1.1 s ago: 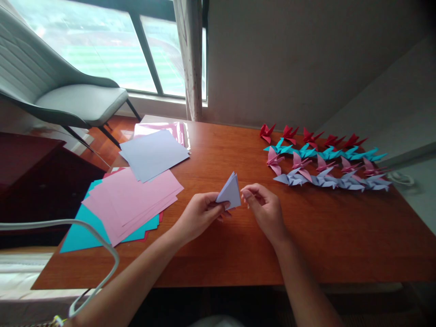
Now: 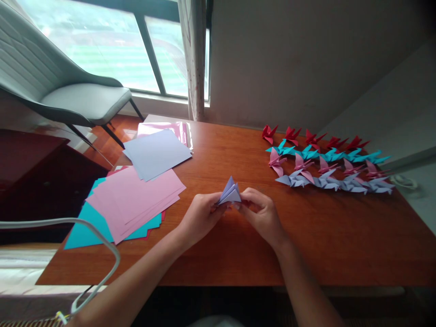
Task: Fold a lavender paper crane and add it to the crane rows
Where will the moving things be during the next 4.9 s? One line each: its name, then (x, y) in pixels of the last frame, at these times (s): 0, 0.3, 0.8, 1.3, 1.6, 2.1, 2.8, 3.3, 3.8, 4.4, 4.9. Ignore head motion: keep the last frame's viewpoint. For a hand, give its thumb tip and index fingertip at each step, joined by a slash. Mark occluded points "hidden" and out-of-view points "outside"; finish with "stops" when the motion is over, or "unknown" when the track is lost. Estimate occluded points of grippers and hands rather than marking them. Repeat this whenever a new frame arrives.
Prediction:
folded lavender paper: (230, 193) (232, 196) (238, 190) (238, 195) (241, 195) (245, 196) (238, 204) (237, 197) (234, 195) (236, 201) (239, 210)
left hand: (230, 204)/(235, 208) (230, 207)/(237, 210) (230, 201)/(231, 196) (228, 205)/(233, 203) (230, 206)/(238, 201) (226, 200)/(230, 188) (227, 204)/(233, 203) (226, 200)/(231, 202) (232, 203)/(231, 205) (237, 214)/(235, 216) (239, 219)/(231, 223)
right hand: (234, 203)/(232, 203) (235, 203)/(234, 202) (240, 199)/(238, 199) (236, 202)/(236, 208) (237, 201)/(234, 202) (240, 201)/(236, 198) (233, 208)/(233, 203) (233, 206)/(232, 205) (235, 202)/(233, 201) (235, 203)/(236, 206) (243, 197)/(246, 210)

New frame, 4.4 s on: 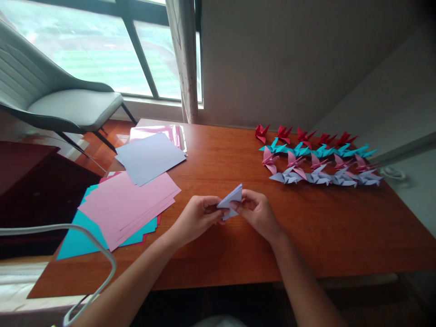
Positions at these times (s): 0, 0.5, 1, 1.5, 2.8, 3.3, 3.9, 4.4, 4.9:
folded lavender paper: (231, 201) (234, 209) (235, 213) (231, 206) (228, 200) (227, 193) (228, 194) (226, 200) (228, 200)
left hand: (232, 213)/(231, 216) (234, 219)/(227, 223) (235, 216)/(225, 227) (225, 203)/(222, 220) (229, 201)/(230, 207) (226, 199)/(232, 197) (230, 202)/(233, 200) (232, 206)/(226, 200) (230, 209)/(231, 206)
right hand: (230, 203)/(231, 206) (237, 197)/(241, 209) (239, 193)/(237, 202) (254, 196)/(238, 187) (237, 193)/(234, 189) (235, 195)/(236, 195) (235, 195)/(236, 195) (230, 200)/(232, 200) (229, 203)/(229, 202)

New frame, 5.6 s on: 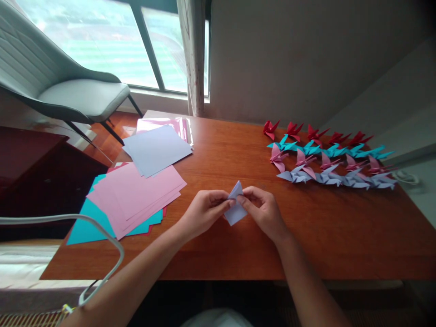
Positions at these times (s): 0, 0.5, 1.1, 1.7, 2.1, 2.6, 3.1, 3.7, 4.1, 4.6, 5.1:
folded lavender paper: (235, 204) (241, 218) (244, 201) (236, 192) (238, 194) (239, 195) (235, 191) (234, 189) (235, 189) (230, 187) (231, 185)
left hand: (238, 204)/(236, 210) (241, 217)/(228, 222) (240, 212)/(238, 216) (236, 201)/(235, 207) (238, 199)/(236, 209) (239, 211)/(238, 214) (237, 203)/(237, 201) (232, 203)/(236, 200) (230, 203)/(233, 203) (231, 200)/(235, 199) (234, 197)/(238, 194)
right hand: (237, 198)/(236, 200) (242, 195)/(244, 204) (255, 187)/(250, 186) (238, 197)/(237, 203) (242, 193)/(240, 199) (244, 193)/(241, 194) (246, 191)/(246, 182) (245, 193)/(247, 185) (244, 195)/(245, 188) (236, 205)/(233, 201) (238, 201)/(235, 189)

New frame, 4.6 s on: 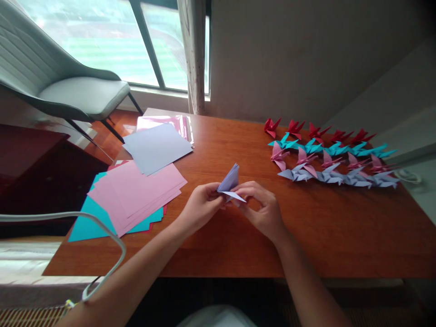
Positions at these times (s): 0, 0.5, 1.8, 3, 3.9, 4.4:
folded lavender paper: (231, 185) (232, 184) (231, 185) (227, 186) (229, 189) (236, 203)
left hand: (232, 199)/(236, 197) (234, 195)/(238, 192) (235, 196)/(238, 195) (227, 187)/(233, 185) (236, 198)/(237, 191) (240, 211)/(242, 199)
right hand: (237, 203)/(233, 200) (239, 199)/(236, 187) (238, 197)/(231, 192) (243, 196)/(234, 191) (235, 193)/(234, 192) (235, 196)/(235, 200)

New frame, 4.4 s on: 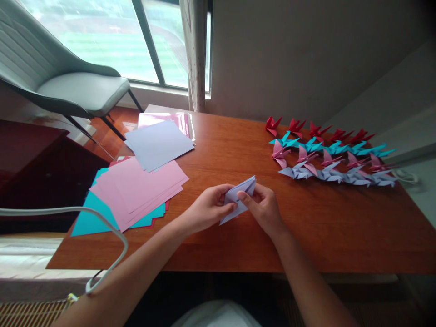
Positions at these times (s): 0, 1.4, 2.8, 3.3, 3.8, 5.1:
folded lavender paper: (238, 199) (253, 186) (241, 183) (240, 181) (243, 188) (236, 183)
left hand: (242, 207)/(243, 196) (233, 187)/(234, 187) (240, 184)/(247, 183) (239, 182)/(247, 182) (246, 191)/(250, 184) (237, 181)/(242, 182)
right hand: (237, 193)/(237, 196) (262, 175)/(264, 189) (245, 184)/(246, 186) (248, 183)/(248, 175) (251, 183)/(252, 171) (248, 193)/(237, 196)

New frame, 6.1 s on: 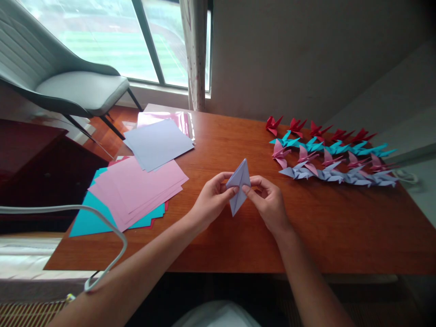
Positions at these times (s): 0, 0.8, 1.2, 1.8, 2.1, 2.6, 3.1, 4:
folded lavender paper: (239, 186) (242, 182) (245, 184) (250, 185) (253, 190) (255, 191) (255, 189) (243, 188)
left hand: (245, 187)/(241, 178) (247, 186)/(245, 191) (251, 192)/(247, 196) (250, 191)/(247, 204) (254, 197)/(249, 208) (253, 198)/(252, 208) (251, 193)/(247, 206) (242, 185)/(243, 197)
right hand: (243, 188)/(242, 188) (247, 186)/(247, 194) (245, 186)/(242, 191) (248, 187)/(247, 192) (250, 183)/(251, 194) (254, 180)/(255, 193) (248, 181)/(251, 196) (241, 190)/(242, 201)

